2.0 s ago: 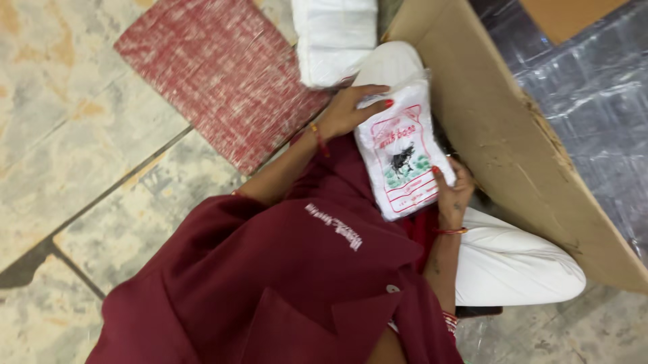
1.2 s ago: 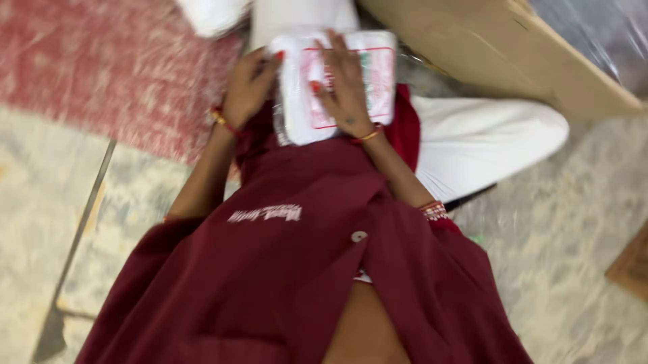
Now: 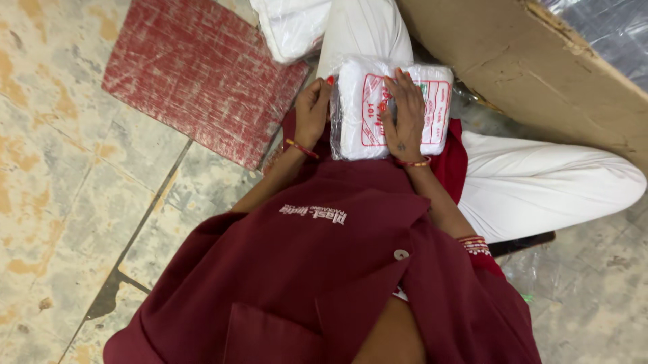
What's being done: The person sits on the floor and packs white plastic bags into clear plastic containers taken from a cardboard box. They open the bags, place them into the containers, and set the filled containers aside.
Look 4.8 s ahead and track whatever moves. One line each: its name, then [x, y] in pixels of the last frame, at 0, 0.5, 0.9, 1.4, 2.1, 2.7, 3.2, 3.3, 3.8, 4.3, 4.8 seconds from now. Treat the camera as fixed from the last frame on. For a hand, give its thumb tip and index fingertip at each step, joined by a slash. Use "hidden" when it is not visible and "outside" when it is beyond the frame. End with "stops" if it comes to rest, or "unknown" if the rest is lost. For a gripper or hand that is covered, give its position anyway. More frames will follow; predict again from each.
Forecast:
printed packet of milk bags: [393, 109] [396, 114] [407, 115] [408, 120] [433, 143] [449, 148] [442, 159] [442, 159] [438, 153] [430, 158] [438, 160]
left hand: [328, 84]/[334, 97] [357, 122]/[329, 117] [345, 105]/[341, 115] [331, 99]/[335, 114] [400, 130]/[412, 116] [437, 155]/[422, 164] [423, 141]/[436, 139] [425, 145]/[435, 142] [412, 162]/[419, 146] [416, 167]/[423, 168] [429, 159]/[438, 163]
right hand: [383, 107]/[389, 78] [387, 111]/[391, 81] [400, 114]/[405, 82] [399, 118]/[403, 91] [403, 130]/[419, 139] [457, 150]/[437, 159] [477, 148]/[466, 155] [478, 153]/[469, 148] [435, 152]/[420, 155] [432, 165]/[427, 170] [462, 166]/[442, 157]

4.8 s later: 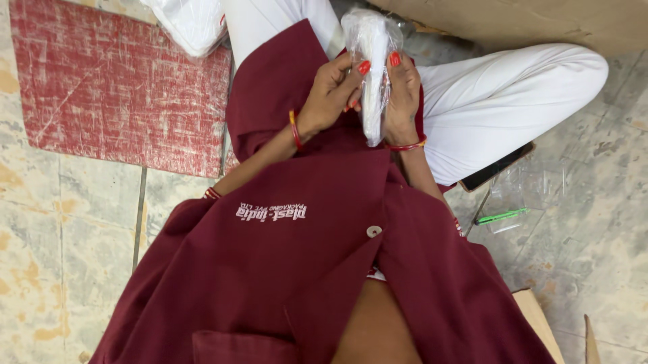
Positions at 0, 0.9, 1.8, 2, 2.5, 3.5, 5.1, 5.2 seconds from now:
left hand: [363, 67]/[375, 70] [350, 93]/[353, 87] [351, 108]/[349, 106] [367, 110]/[369, 105] [357, 109]/[368, 103] [354, 106]/[366, 100] unknown
right hand: [397, 63]/[377, 61] [363, 74]/[367, 90] [374, 75]/[376, 90] [376, 73]/[378, 88] [376, 75]/[378, 89] [387, 65]/[388, 83] [407, 33]/[416, 16] [400, 34]/[406, 20]

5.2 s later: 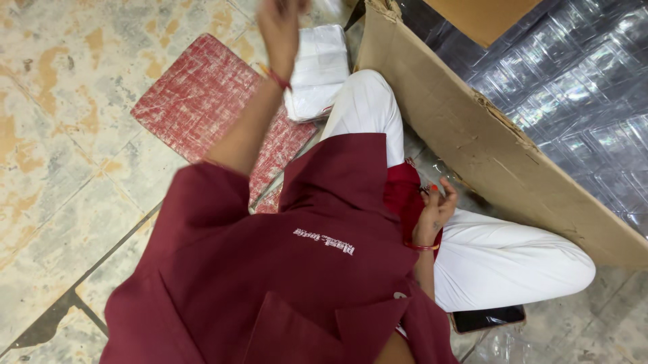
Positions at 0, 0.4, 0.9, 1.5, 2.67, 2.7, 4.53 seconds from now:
printed packet of milk bags: hidden [320, 64] [320, 73] [320, 69] [314, 49] [315, 50] hidden
right hand: [434, 187]/[442, 181] [430, 188]/[433, 181] [426, 189]/[425, 183] [421, 190]/[419, 185] [419, 190]/[416, 183] [419, 190]/[416, 184] [416, 188]/[406, 181]

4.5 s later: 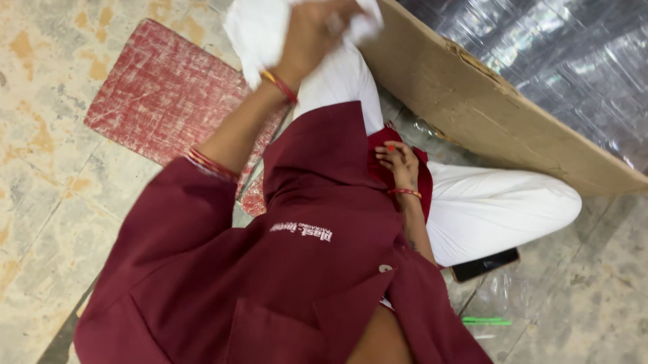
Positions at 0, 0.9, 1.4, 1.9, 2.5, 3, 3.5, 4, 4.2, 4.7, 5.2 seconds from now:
bunch of white plastic bags: [289, 30] [413, 151] [411, 158] [392, 155] [408, 147] [413, 148] [405, 157] [407, 167] [415, 164] [417, 177] [428, 196]
left hand: [367, 55]/[381, 44] [386, 137]/[397, 139] [408, 132]/[409, 132] [389, 132]/[393, 139] [407, 131]/[406, 134] [417, 128]/[410, 124] [427, 141]/[432, 131] [435, 138]/[440, 134] [436, 139]/[437, 137] [442, 129]/[434, 147] [453, 150]/[448, 160]
right hand: [395, 146]/[385, 142] [424, 158]/[425, 151] [445, 168]/[431, 158] [416, 167]/[399, 154] [430, 152]/[428, 147] [432, 142]/[433, 141] [440, 149]/[440, 146] [448, 156]/[443, 157] [452, 159]/[444, 160] [459, 163]/[447, 161] [490, 176]/[492, 164]

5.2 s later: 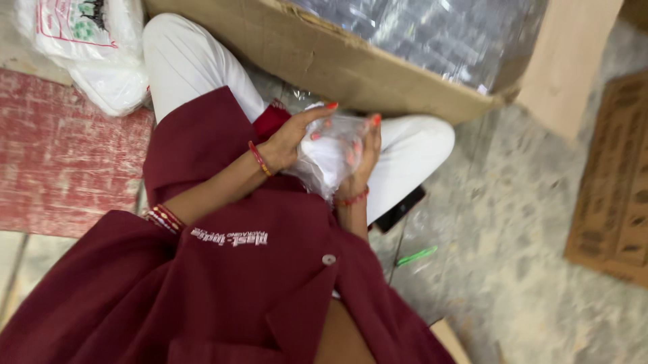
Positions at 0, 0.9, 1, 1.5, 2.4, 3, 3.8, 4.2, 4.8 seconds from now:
bunch of white plastic bags: [326, 157] [389, 9] [361, 38] [184, 187] [13, 121] outside [254, 73] [277, 80] [315, 118]
clear plastic container in thin bag: hidden outside outside [184, 140] [24, 86] [25, 92] [26, 101] stops
left hand: [331, 106]/[331, 118] outside outside [150, 115]/[170, 112] [10, 47]/[14, 46] [98, 43]/[60, 32] [321, 59]/[343, 35] [326, 50]/[328, 25] [337, 66]/[339, 52]
right hand: [373, 122]/[372, 110] outside [469, 20]/outside [228, 115]/[226, 109] [276, 133]/[266, 127] [280, 150]/[272, 145] [306, 116]/[362, 58] [376, 98]/[362, 73] [362, 92]/[361, 80]

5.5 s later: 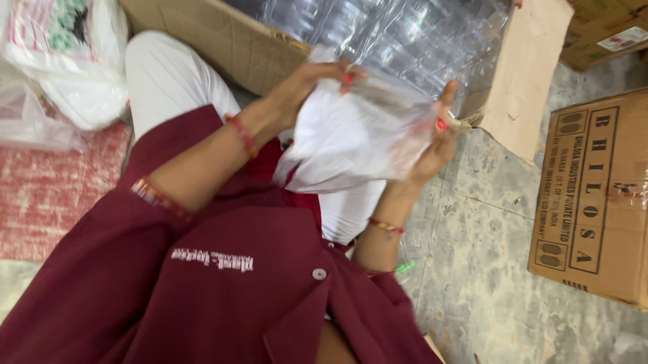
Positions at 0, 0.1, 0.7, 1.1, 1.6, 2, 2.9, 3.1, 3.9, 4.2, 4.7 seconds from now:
bunch of white plastic bags: [339, 136] [364, 100] [365, 57] [268, 135] [196, 171] [109, 183] [220, 165] [266, 164] [298, 161] [324, 114] [380, 107]
clear plastic container in thin bag: hidden [418, 61] [428, 52] [323, 126] [287, 136] [114, 146] [64, 164] stops
left hand: [347, 69]/[349, 82] [386, 31]/[383, 34] outside/[412, 1] [307, 83]/[306, 83] [273, 156]/[266, 121] [120, 142]/[115, 141] [250, 142]/[260, 129] [287, 131]/[289, 123] [293, 113]/[303, 124] [352, 72]/[356, 73] [413, 64]/[417, 55]
right hand: [441, 123]/[450, 92] [462, 86]/[483, 58] [448, 54]/[460, 26] [371, 113]/[355, 87] [351, 97]/[336, 82] [391, 123]/[377, 132] [249, 164]/[264, 133] [292, 147]/[293, 141] [398, 148]/[395, 128] [364, 128]/[365, 117] [459, 94]/[462, 90]

